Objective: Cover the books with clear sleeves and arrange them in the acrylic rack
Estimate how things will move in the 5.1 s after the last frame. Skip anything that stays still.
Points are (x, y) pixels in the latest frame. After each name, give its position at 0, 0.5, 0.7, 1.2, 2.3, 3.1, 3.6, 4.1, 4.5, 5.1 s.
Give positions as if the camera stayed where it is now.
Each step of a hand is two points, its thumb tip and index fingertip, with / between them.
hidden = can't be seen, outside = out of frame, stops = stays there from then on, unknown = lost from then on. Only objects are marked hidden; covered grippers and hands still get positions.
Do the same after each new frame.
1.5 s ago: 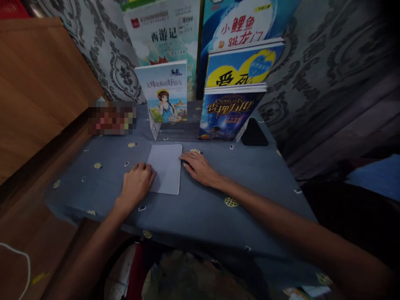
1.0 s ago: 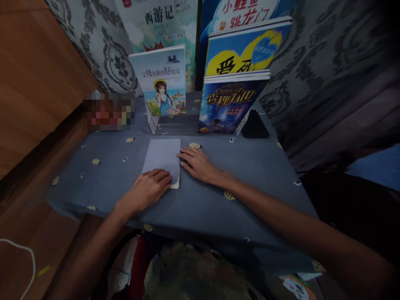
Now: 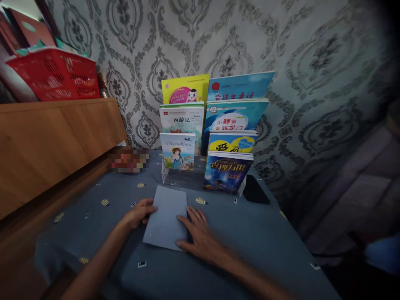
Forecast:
plain gray book: (167, 217) (174, 192) (173, 195) (174, 187) (177, 143) (180, 147) (182, 150) stops
left hand: (161, 208)/(161, 204) (162, 193)/(164, 184) (163, 198)/(166, 192) (164, 192)/(165, 185) (165, 151)/(164, 147) (167, 153)/(167, 154) (168, 155)/(168, 153) (168, 157)/(166, 150) (168, 157)/(167, 147) (168, 156)/(167, 144)
right hand: (178, 246)/(178, 218) (188, 200)/(187, 201) (190, 204)/(192, 212) (189, 195)/(190, 201) (192, 152)/(190, 154) (192, 156)/(192, 147) (192, 158)/(192, 151) (190, 159)/(192, 149) stops

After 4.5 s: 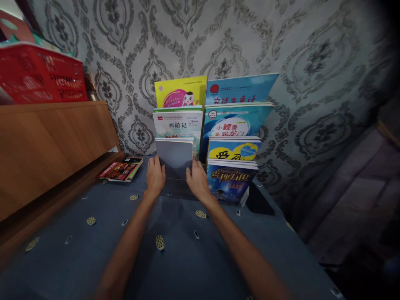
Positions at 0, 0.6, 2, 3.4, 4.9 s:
red folk culture book with lion-mask cover: (119, 170) (119, 170) (119, 170) (119, 170) (131, 201)
left hand: (162, 165)/(161, 155) (163, 164)/(161, 152) (161, 161)/(161, 151) (159, 161)/(159, 152) (116, 225)/(127, 213)
right hand: (188, 167)/(189, 155) (190, 166)/(190, 155) (191, 166)/(190, 154) (188, 164)/(199, 145) (158, 205)/(148, 201)

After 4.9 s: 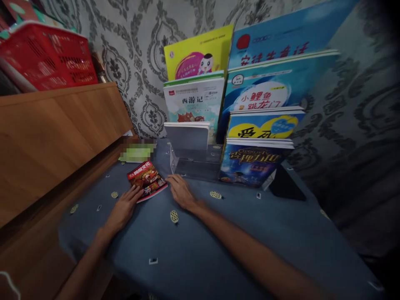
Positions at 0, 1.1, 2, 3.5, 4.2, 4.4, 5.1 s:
red folk culture book with lion-mask cover: (147, 181) (158, 206) (177, 219) (180, 220) (181, 220) (177, 221) (176, 220)
left hand: (135, 200)/(144, 191) (152, 189)/(154, 181) (159, 191)/(167, 187) (177, 194)/(185, 192) (199, 203)/(193, 196) (197, 205)/(194, 199) (197, 202)/(192, 202)
right hand: (172, 185)/(162, 181) (191, 191)/(183, 188) (197, 196)/(189, 192) (201, 194)/(191, 191) (203, 195)/(193, 187) stops

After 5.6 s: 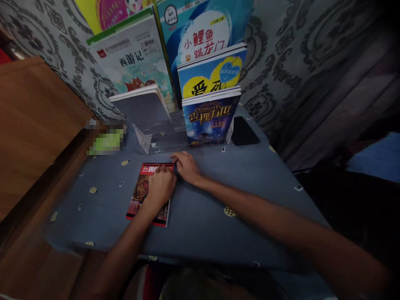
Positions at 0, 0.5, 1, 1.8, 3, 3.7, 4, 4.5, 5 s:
red folk culture book with lion-mask cover: (152, 193) (154, 193) (153, 187) (153, 180) stops
left hand: (171, 173)/(168, 174) (169, 210)/(168, 183) (162, 213)/(161, 193) (168, 199)/(168, 191) (165, 208)/(168, 194) (149, 189)/(147, 176) (149, 188)/(146, 175) (134, 176)/(131, 169) (135, 172)/(137, 169)
right hand: (179, 162)/(168, 158) (176, 165)/(169, 165) (171, 162)/(162, 163) (179, 183)/(166, 185) (173, 200)/(171, 201) (158, 188)/(154, 186) (153, 169)/(151, 163) (155, 168)/(155, 158) (156, 164)/(158, 153)

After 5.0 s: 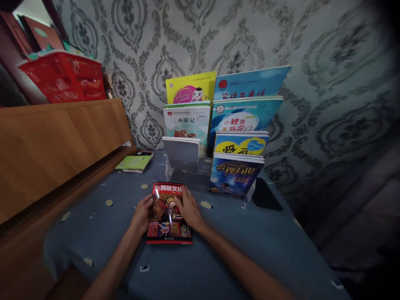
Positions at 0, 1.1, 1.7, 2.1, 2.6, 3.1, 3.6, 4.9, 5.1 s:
red folk culture book with lion-mask cover: (169, 212) (169, 197) (171, 172) (179, 144) (180, 149) (181, 149) (185, 145) (183, 152) (184, 152)
left hand: (157, 198)/(157, 195) (152, 181)/(156, 179) (156, 169)/(157, 162) (162, 146)/(160, 143) (168, 147)/(165, 143) (169, 148)/(167, 143) (172, 143)/(171, 141) (169, 151)/(171, 147) (168, 150)/(171, 146)
right hand: (176, 197)/(179, 187) (181, 197)/(177, 196) (186, 175)/(180, 177) (199, 150)/(192, 153) (200, 150)/(194, 152) (201, 150)/(195, 150) (200, 151)/(197, 139) (196, 160)/(198, 158) (196, 160)/(198, 158)

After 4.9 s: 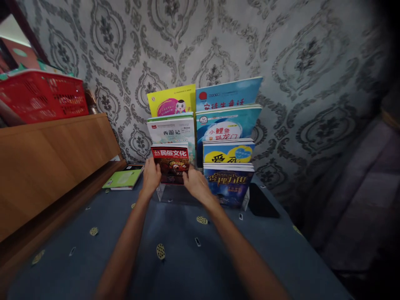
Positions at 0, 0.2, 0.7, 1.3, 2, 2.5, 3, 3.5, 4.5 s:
left hand: (157, 165)/(159, 160) (156, 164)/(159, 160) (156, 163)/(158, 160) (156, 161)/(158, 156) (153, 156)/(157, 156) (153, 156)/(157, 156) (152, 156)/(158, 156) (153, 157)/(154, 142) (153, 154)/(156, 142)
right hand: (185, 173)/(187, 170) (185, 172)/(187, 170) (185, 173)/(187, 169) (183, 166)/(185, 156) (187, 160)/(186, 166) (188, 161)/(188, 167) (188, 160)/(188, 167) (188, 160)/(186, 165) (173, 159)/(165, 152)

